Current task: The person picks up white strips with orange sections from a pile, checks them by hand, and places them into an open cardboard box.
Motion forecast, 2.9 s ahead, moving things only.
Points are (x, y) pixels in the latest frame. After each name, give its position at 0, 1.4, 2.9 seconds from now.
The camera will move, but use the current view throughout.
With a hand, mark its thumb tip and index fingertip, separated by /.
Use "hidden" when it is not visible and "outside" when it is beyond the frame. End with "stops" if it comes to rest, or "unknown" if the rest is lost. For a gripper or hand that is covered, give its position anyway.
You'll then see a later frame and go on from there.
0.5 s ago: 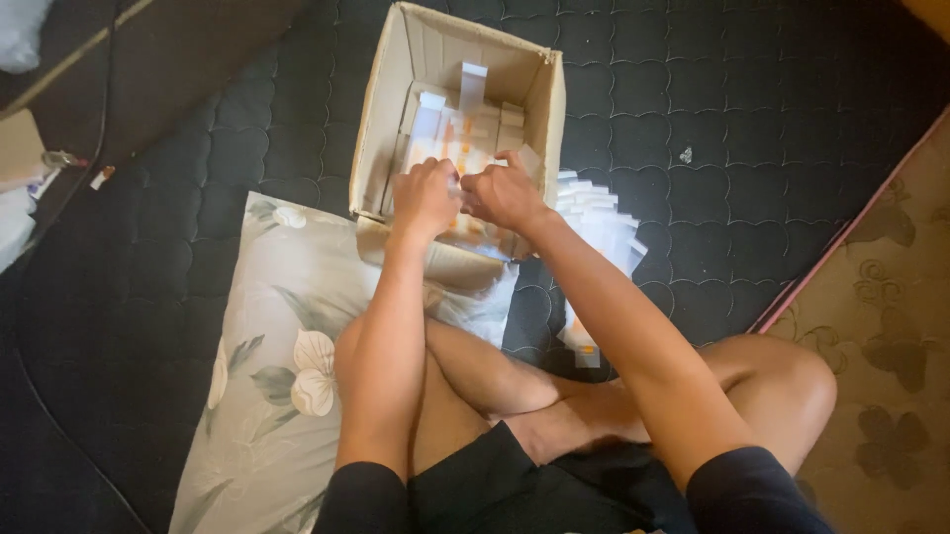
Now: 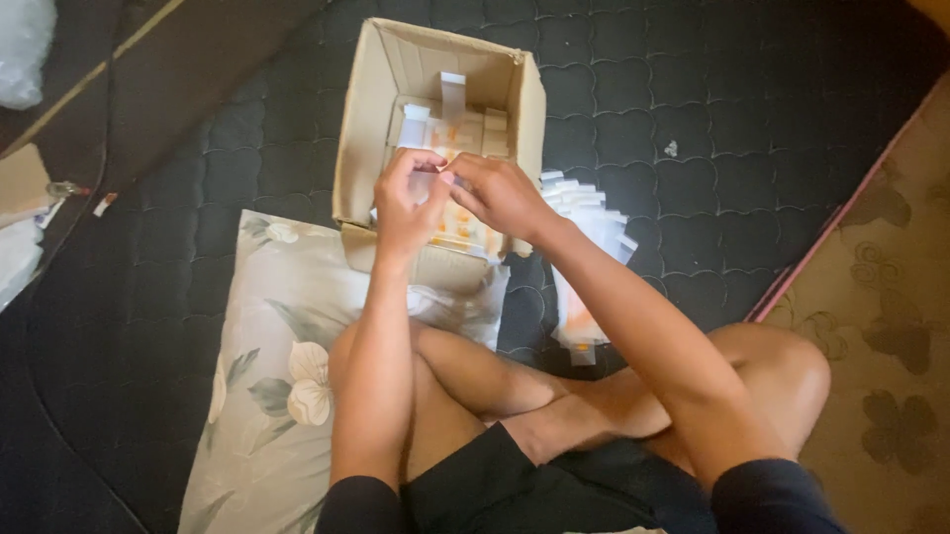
translucent white strip with orange print: (444, 168) (580, 301) (584, 299)
left hand: (448, 173)/(443, 163) (523, 291)/(518, 292) (527, 290)/(523, 286)
right hand: (444, 189)/(449, 187) (647, 307)/(649, 301) (658, 304)/(658, 298)

